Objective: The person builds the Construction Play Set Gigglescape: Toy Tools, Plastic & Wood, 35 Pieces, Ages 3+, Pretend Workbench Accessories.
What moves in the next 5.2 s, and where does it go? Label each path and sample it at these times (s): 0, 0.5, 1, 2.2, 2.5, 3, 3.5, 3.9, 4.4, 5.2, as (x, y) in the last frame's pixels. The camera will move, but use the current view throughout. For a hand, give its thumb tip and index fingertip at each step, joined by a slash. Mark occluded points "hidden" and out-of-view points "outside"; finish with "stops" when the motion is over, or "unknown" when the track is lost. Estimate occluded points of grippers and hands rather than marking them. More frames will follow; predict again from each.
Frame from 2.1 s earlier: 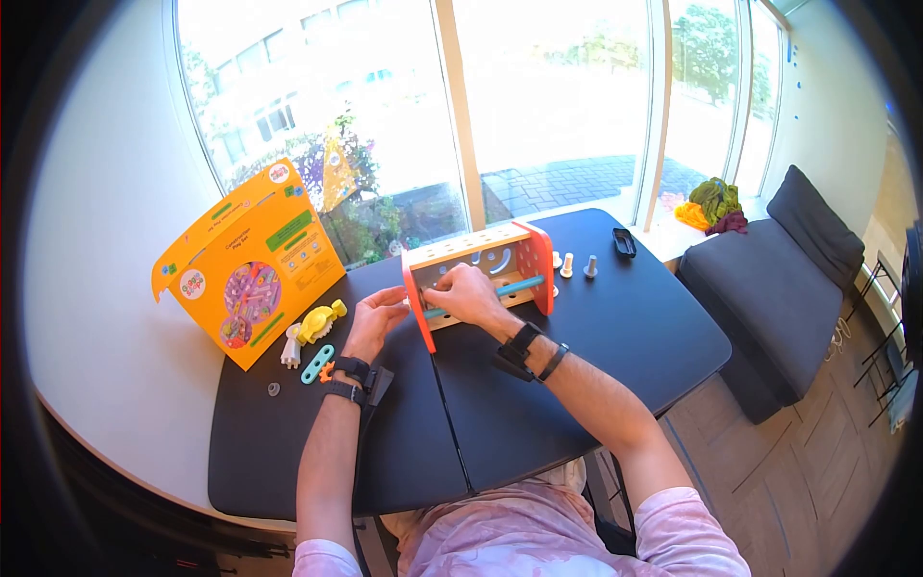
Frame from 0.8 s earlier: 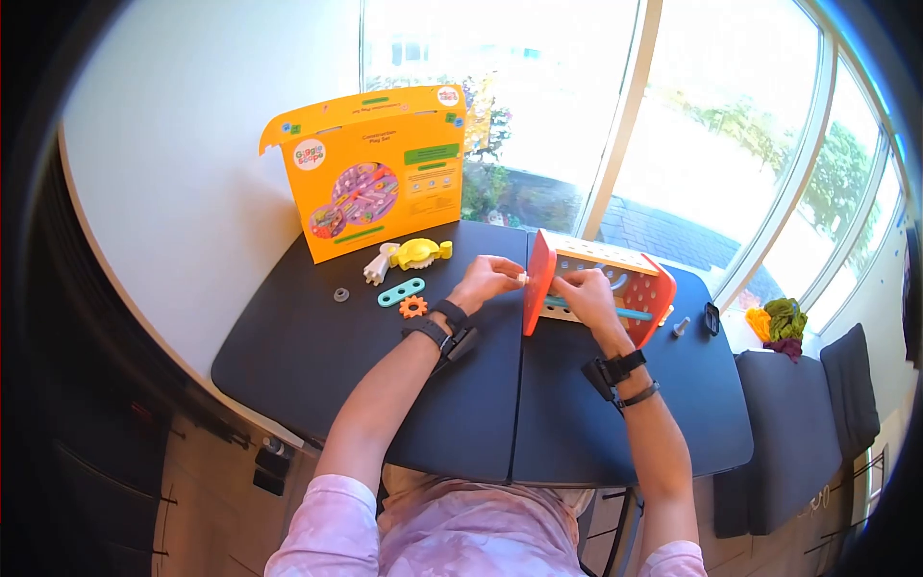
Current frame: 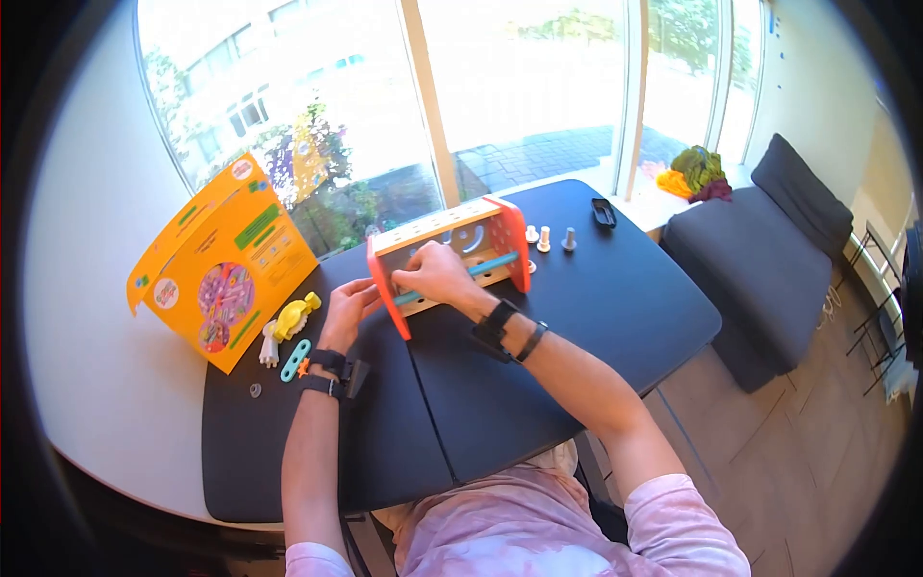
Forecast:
wooden toy toolbox with red ends: (448, 263) (448, 263) (448, 263) (448, 263) (448, 263) (450, 259) (399, 285) stops
cream toy wrench: hidden hidden hidden (388, 259) (414, 247) (524, 192) (473, 215) (474, 216) (385, 368) (231, 369)
left hand: (374, 287)/(380, 282) (378, 286)/(379, 275) (381, 292)/(380, 276) (384, 286)/(388, 285) (370, 269)/(373, 275) (365, 245)/(379, 274) (315, 274)/(336, 297) (311, 273)/(314, 273) (387, 376)/(406, 376) (253, 377)/(235, 377)
right hand: (396, 277)/(411, 281) (400, 275)/(416, 281) (397, 278)/(413, 283) (382, 251)/(400, 267) (437, 244)/(432, 247) (526, 198)/(519, 212) (478, 227)/(479, 239) (474, 248)/(477, 240) (435, 384)/(440, 381) (469, 313)/(472, 318)

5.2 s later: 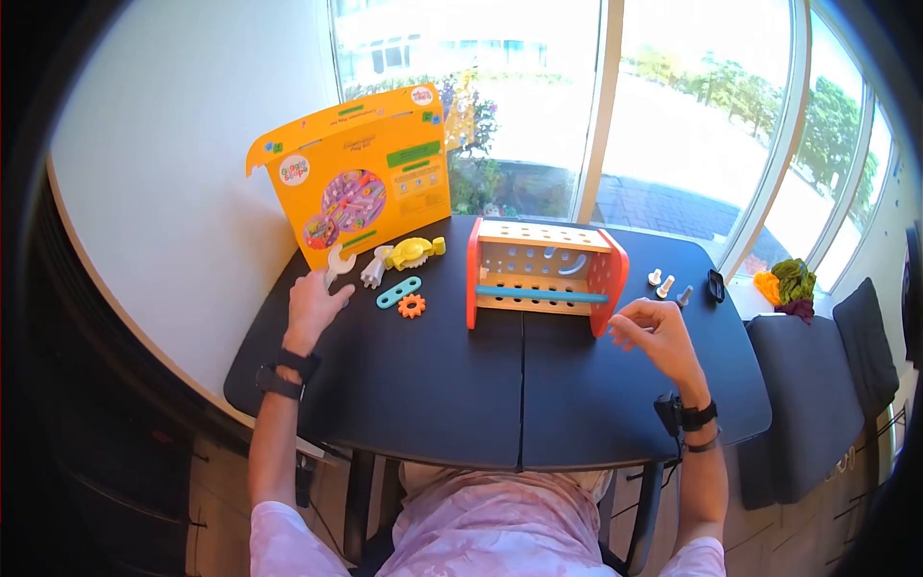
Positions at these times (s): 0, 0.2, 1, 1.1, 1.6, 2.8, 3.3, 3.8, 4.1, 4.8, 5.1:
cream toy wrench: (333, 271) (341, 287) (501, 348) (506, 355) (518, 360) (527, 376) (560, 307) (571, 278) (574, 276) (567, 269) (565, 268)
gray toy nut: hidden hidden hidden (520, 372) (529, 341) (531, 340) (560, 280) (566, 260) (567, 258) hidden hidden
gray toy bolt: (685, 296) (685, 296) (685, 296) (685, 296) (685, 296) hidden hidden (666, 237) (605, 193) (566, 219) (566, 219)
left hand: (354, 288)/(332, 280) (346, 302)/(332, 295) (509, 366)/(524, 379) (506, 360)/(527, 370) (511, 375)/(523, 368) (526, 382)/(546, 375) (561, 304)/(576, 304) (572, 274)/(583, 281) (572, 267)/(583, 272) (563, 255)/(575, 257) (559, 253)/(573, 254)
right hand: (615, 320)/(611, 326) (604, 328)/(601, 333) (533, 388)/(526, 363) (546, 377)/(541, 355) (554, 340)/(555, 326) (686, 285)/(689, 267) (685, 311)/(684, 304) (661, 243)/(667, 237) (606, 186)/(603, 180) (569, 212)/(563, 210) (567, 213)/(560, 209)

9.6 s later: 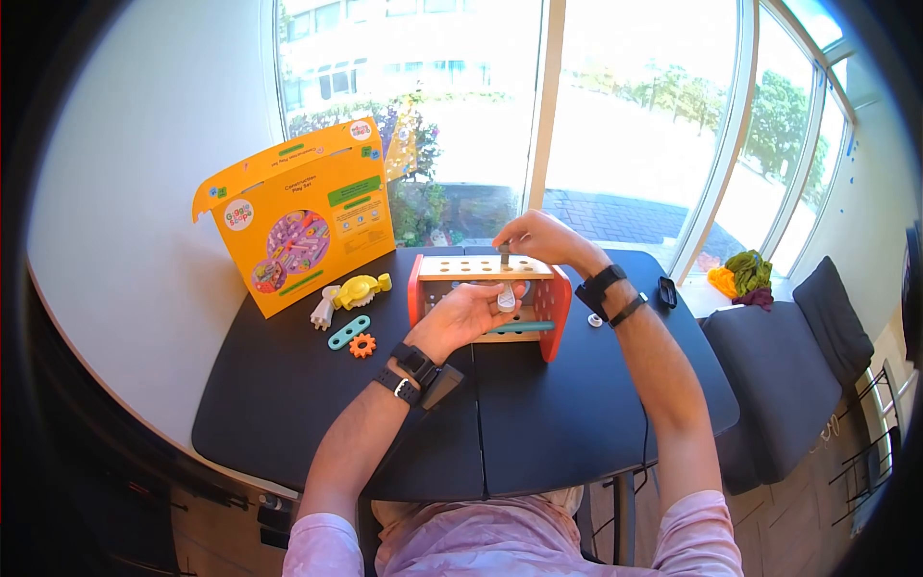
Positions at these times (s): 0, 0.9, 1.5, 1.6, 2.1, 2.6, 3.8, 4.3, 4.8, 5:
right hand: (507, 250)/(498, 245) (491, 239)/(515, 246) (489, 242)/(514, 250) (488, 243)/(512, 251) (488, 244)/(512, 250) (490, 244)/(512, 252) (491, 252)/(514, 258) (493, 251)/(514, 259) (489, 257)/(517, 261) (487, 256)/(514, 261)

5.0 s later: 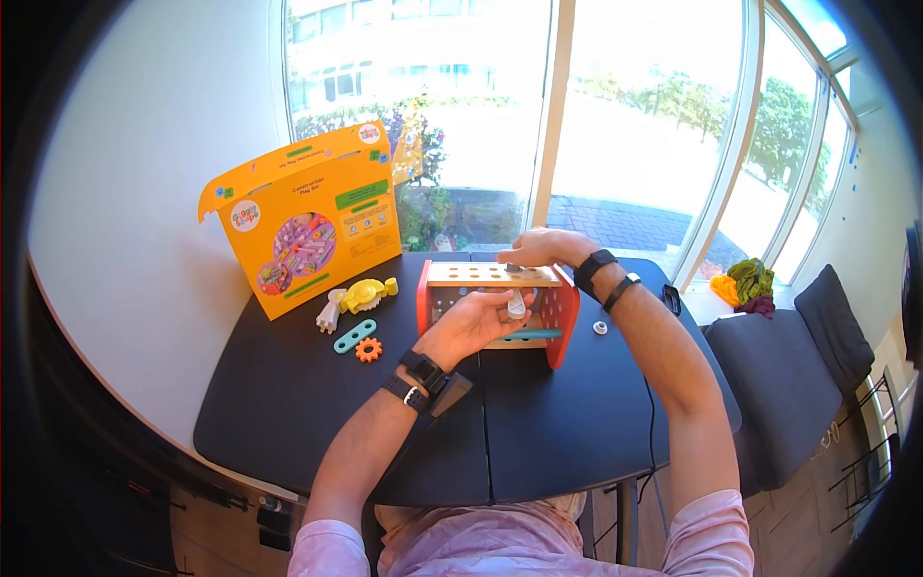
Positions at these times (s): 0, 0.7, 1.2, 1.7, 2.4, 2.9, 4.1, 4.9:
cream toy wrench: (516, 304) (517, 304) (516, 307) (528, 342) (543, 364) (553, 351) hidden (652, 349)
gray toy bolt: (513, 268) (512, 268) (513, 271) (518, 272) (518, 272) (518, 272) (518, 272) (515, 321)
left hand: (510, 291)/(521, 282) (510, 291)/(520, 283) (510, 294)/(522, 286) (525, 337)/(540, 327) (531, 361)/(555, 351) (528, 366)/(541, 360) (413, 278)/(410, 283) (415, 346)/(422, 325)
right hand: (496, 262)/(522, 268) (503, 264)/(514, 266) (498, 261)/(518, 265) (555, 299)/(575, 310) (561, 398)/(540, 385) (571, 384)/(555, 372) (601, 293)/(593, 310) (554, 350)/(556, 324)

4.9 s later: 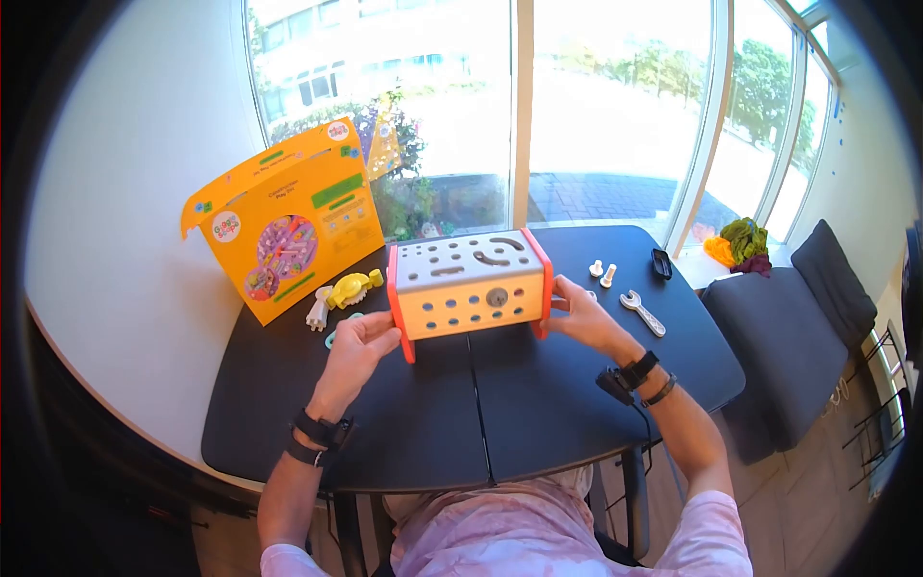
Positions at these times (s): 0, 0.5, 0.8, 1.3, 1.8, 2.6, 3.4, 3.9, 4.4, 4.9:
orange toy gear: (358, 342) (358, 342) (358, 342) (358, 342) (358, 342) (358, 342) (383, 397) (381, 399) (441, 316) (453, 316)
long cream toy bolt: (607, 276) (607, 276) (607, 276) (607, 276) hidden hidden (570, 318) (533, 335) (495, 340) (461, 331)
left hand: (398, 333)/(404, 311) (400, 331)/(405, 321) (361, 317)/(361, 298) (302, 316)/(293, 299) (314, 322)/(305, 306) (348, 342)/(351, 328) (384, 405)/(387, 381) (387, 400)/(386, 383) (433, 323)/(430, 312) (442, 321)/(439, 307)
right hand: (540, 323)/(540, 297) (539, 328)/(542, 303) (576, 309)/(566, 290) (619, 277)/(609, 250) (605, 273)/(588, 254) (600, 279)/(597, 279) (583, 327)/(577, 313) (547, 342)/(542, 326) (506, 354)/(506, 339) (464, 342)/(475, 338)

